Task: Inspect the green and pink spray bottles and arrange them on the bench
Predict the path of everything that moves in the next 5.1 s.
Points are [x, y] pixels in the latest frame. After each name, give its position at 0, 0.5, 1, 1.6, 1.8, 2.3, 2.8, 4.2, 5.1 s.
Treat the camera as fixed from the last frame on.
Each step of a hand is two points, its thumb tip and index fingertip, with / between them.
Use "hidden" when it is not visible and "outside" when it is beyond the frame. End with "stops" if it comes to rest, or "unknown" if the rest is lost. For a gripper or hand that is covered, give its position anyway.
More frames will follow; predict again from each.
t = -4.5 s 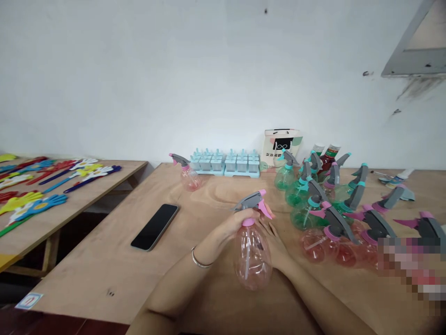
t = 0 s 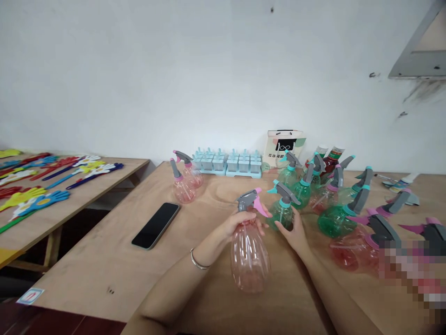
pink spray bottle: [249, 249] [251, 236] [240, 220] [228, 203] [219, 192] [211, 175] stops
green spray bottle: [283, 210] [282, 211] [282, 211] [282, 212] [282, 212] [281, 212] [278, 214] [246, 222] [246, 233]
pink spray bottle: [353, 249] [353, 249] [353, 249] [353, 249] [353, 249] [353, 249] [353, 249] [357, 247] [290, 217]
left hand: [259, 215]/[264, 220] [253, 207]/[255, 209] unknown
right hand: [276, 221]/[288, 204] [276, 221]/[287, 205] [276, 221]/[287, 205] [277, 221]/[287, 205] [277, 221]/[288, 205] [276, 222]/[286, 206] [273, 223]/[284, 207] [339, 238]/[371, 235] [283, 221]/[295, 209]

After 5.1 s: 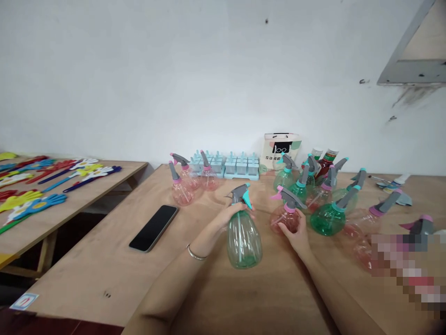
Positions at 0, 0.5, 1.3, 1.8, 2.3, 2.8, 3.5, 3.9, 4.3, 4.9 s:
green spray bottle: [243, 234] [247, 241] [251, 245] [236, 214] [206, 196] [202, 190] stops
pink spray bottle: [286, 218] [287, 218] [286, 218] [286, 218] [286, 217] [276, 219] [273, 221] [250, 225] [246, 227] [242, 234]
green spray bottle: [298, 188] [298, 188] [298, 188] [298, 188] [298, 188] [298, 188] [298, 188] [298, 188] [298, 188] [288, 201]
left hand: [249, 206]/[253, 205] [257, 219]/[261, 204] [267, 224]/[268, 215] [243, 200]/[241, 188] [212, 183]/[192, 171] [207, 182]/[192, 175] [265, 220]/[248, 192] [257, 213]/[249, 197] [253, 219]/[253, 196] [246, 215]/[250, 208]
right hand: [280, 223]/[292, 210] [280, 223]/[292, 209] [280, 223]/[292, 210] [280, 223]/[292, 209] [280, 224]/[292, 209] [274, 227]/[283, 210] [269, 232]/[280, 210] [267, 235]/[266, 216] [288, 203]/[306, 193] [277, 206]/[295, 193]

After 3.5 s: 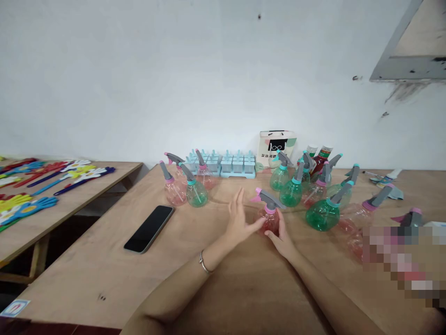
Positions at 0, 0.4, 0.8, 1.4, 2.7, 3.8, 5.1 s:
pink spray bottle: [268, 218] [245, 223] [242, 225] [237, 232] [247, 241] [229, 227] [181, 203]
green spray bottle: [292, 190] [292, 190] [292, 190] [282, 197] [273, 215] stops
left hand: [260, 217]/[243, 190] [253, 210]/[244, 195] [249, 216]/[249, 194] [241, 213]/[245, 206] [250, 213]/[252, 213] [238, 212]/[239, 198] [245, 220]/[220, 189]
right hand: [265, 229]/[275, 208] [263, 232]/[262, 213] [284, 200]/[301, 189] [273, 203]/[291, 190] [267, 228]/[279, 209] [267, 228]/[278, 209] [261, 232]/[275, 207]

